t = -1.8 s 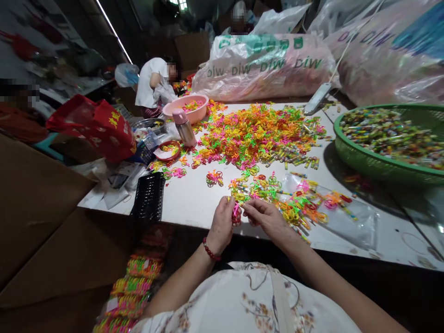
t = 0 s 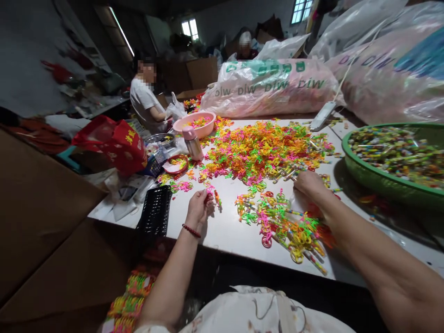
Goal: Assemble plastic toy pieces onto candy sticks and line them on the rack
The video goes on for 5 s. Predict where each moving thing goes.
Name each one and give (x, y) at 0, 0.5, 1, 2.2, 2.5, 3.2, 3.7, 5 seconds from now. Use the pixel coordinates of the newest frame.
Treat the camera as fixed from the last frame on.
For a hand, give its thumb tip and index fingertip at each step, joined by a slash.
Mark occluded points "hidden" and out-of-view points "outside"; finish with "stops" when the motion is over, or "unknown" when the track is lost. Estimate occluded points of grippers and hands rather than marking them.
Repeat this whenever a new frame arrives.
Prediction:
pink toy bicycle: (210, 194) (226, 209) (241, 232) (248, 233) (248, 234) (266, 229) (266, 233) (266, 233)
orange and red toy bicycle: (218, 200) (218, 200) (218, 200) (218, 200) (218, 200) (218, 200) (217, 195) (244, 228)
candy stick: (293, 176) (261, 206) (254, 224) (254, 228) (254, 230) (277, 236) hidden hidden
candy stick: hidden hidden hidden hidden hidden hidden (294, 176) (256, 224)
left hand: (209, 189)/(209, 195) (226, 206)/(225, 204) (240, 213)/(249, 227) (244, 216)/(244, 224) (246, 216)/(245, 225) (240, 207)/(240, 215) (224, 196)/(219, 196) (244, 209)/(244, 219)
right hand: (295, 178)/(298, 183) (262, 208)/(260, 208) (249, 230)/(247, 230) (255, 227)/(260, 240) (254, 228)/(259, 242) (276, 226)/(279, 238) (294, 184)/(293, 185) (257, 225)/(252, 228)

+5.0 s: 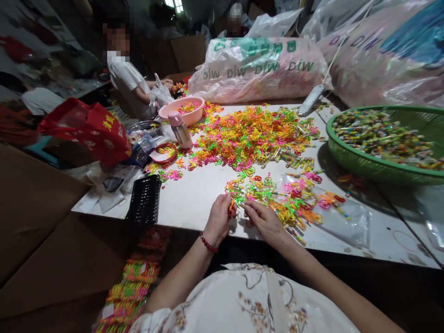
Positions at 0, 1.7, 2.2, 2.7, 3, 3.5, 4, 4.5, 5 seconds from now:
yellow toy bicycle with red wheels: hidden hidden hidden (197, 169) (201, 179) (220, 206) (229, 217) (235, 220) (235, 222)
candy stick: hidden hidden hidden (274, 166) (252, 192) (242, 208) (241, 213) (244, 216) (245, 216)
left hand: (232, 192)/(233, 201) (231, 195)/(229, 202) (197, 166)/(196, 162) (198, 174)/(194, 174) (208, 182)/(202, 179) (222, 199)/(220, 206) (227, 201)/(229, 207) (234, 203)/(233, 208) (235, 204)/(234, 210)
right hand: (244, 206)/(240, 210) (301, 167)/(295, 160) (293, 164)/(296, 164) (274, 161)/(279, 164) (249, 195)/(249, 196) (241, 211)/(241, 211) (244, 212)/(242, 212) (249, 212)/(248, 223) (250, 212)/(253, 222)

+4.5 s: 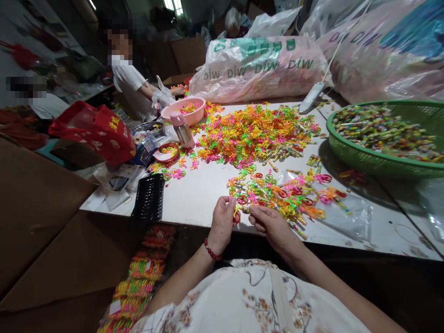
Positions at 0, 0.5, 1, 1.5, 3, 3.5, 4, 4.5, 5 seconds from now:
candy stick: (246, 210) (247, 210) (243, 210) (270, 191) hidden hidden hidden hidden hidden
candy stick: hidden hidden hidden hidden hidden (263, 221) (261, 236) (263, 240) (263, 224)
left hand: (236, 198)/(235, 203) (237, 199)/(236, 205) (235, 199)/(235, 207) (224, 178)/(224, 184) (200, 148)/(197, 147) (196, 167)/(194, 168) (180, 168)/(178, 166) (214, 161)/(217, 156) (203, 158)/(199, 162)
right hand: (250, 206)/(249, 217) (251, 206)/(255, 216) (246, 214)/(241, 214) (275, 197)/(270, 192) unknown

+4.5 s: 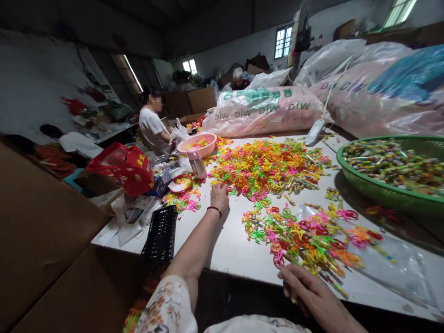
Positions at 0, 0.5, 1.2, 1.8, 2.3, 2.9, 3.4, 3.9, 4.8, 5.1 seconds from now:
pink toy bicycle with red wheels: hidden (217, 201) (242, 226) (259, 247) (255, 252) (259, 255) (257, 257) (249, 242) (235, 235) (235, 235)
orange toy bicycle with red wheels: hidden hidden (217, 199) (217, 199) (217, 199) (217, 199) (217, 199) (217, 199) (215, 204) (205, 207)
candy stick: (293, 296) (289, 274) (270, 252) (271, 253) (263, 254) (266, 255) (264, 258) (257, 243) (246, 241) (246, 241)
left hand: (227, 193)/(229, 188) (217, 191)/(213, 195) (243, 222)/(239, 224) (258, 246)/(260, 244) (256, 242)/(253, 241) (258, 240)/(257, 248) (254, 238)/(255, 250) (245, 229)/(246, 241) (215, 208)/(214, 208) (203, 207)/(204, 206)
right hand: (280, 268)/(283, 287) (277, 272)/(278, 271) (268, 252)/(266, 252) (269, 248)/(265, 244) (263, 253)/(260, 249) (264, 254)/(263, 251) (264, 259)/(262, 256) (266, 242)/(263, 244) (293, 207)/(293, 204) (290, 194)/(290, 194)

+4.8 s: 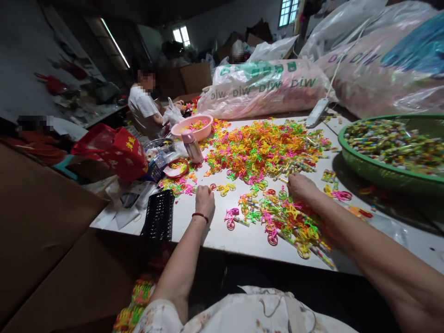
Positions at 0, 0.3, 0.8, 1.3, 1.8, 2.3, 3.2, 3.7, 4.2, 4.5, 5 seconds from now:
orange toy bicycle with red wheels: (212, 188) (201, 191) (215, 200) (239, 223) (241, 221) (245, 228) (245, 231) hidden hidden hidden hidden
yellow toy bicycle: (225, 189) (225, 189) (225, 189) (225, 189) (225, 189) (225, 189) (225, 189) (225, 189) (222, 188) (214, 188) (222, 197)
candy stick: (290, 177) (287, 174) (253, 209) (254, 219) (250, 219) (251, 224) (249, 229) hidden hidden hidden hidden
left hand: (212, 192)/(210, 192) (200, 191)/(201, 190) (224, 207)/(221, 199) (240, 214)/(245, 213) (239, 209)/(239, 214) (243, 212)/(243, 219) (243, 216)/(243, 225) (231, 191)/(229, 191) (224, 195)/(223, 185) (224, 196)/(218, 192) (230, 203)/(225, 198)
right hand: (289, 189)/(290, 186) (287, 177)/(287, 177) (252, 211)/(249, 213) (251, 223)/(252, 227) (251, 221)/(250, 215) (250, 221)/(250, 228) (248, 230)/(252, 245) (265, 213)/(265, 215) (321, 175)/(326, 175) (318, 177)/(318, 173) (290, 179)/(292, 182)

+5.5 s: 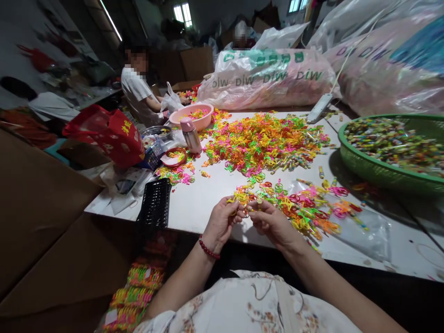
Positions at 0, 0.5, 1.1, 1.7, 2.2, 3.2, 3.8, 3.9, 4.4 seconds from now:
yellow toy bicycle: (240, 198) (242, 219) (245, 220) (246, 219) hidden hidden hidden hidden hidden
green toy bicycle with red wheels: hidden hidden hidden hidden hidden hidden hidden (232, 163) (217, 169)
candy stick: (253, 207) (252, 216) (251, 219) (252, 220) hidden hidden hidden hidden hidden
candy stick: hidden hidden hidden hidden hidden (267, 221) (270, 229) (270, 228) (266, 221)
left hand: (240, 200)/(237, 201) (244, 206)/(245, 212) (244, 204)/(244, 211) (241, 205)/(242, 211) (237, 190)/(239, 195) (200, 170)/(201, 166) (244, 163)/(243, 165) (237, 162)/(236, 165) (221, 169)/(215, 168)
right hand: (249, 211)/(250, 206) (250, 214)/(251, 218) (251, 216)/(251, 220) (255, 222)/(247, 218) (272, 207)/(264, 199) (270, 222)/(268, 231) (275, 235)/(273, 241) (274, 234)/(273, 240) (259, 222)/(263, 228)

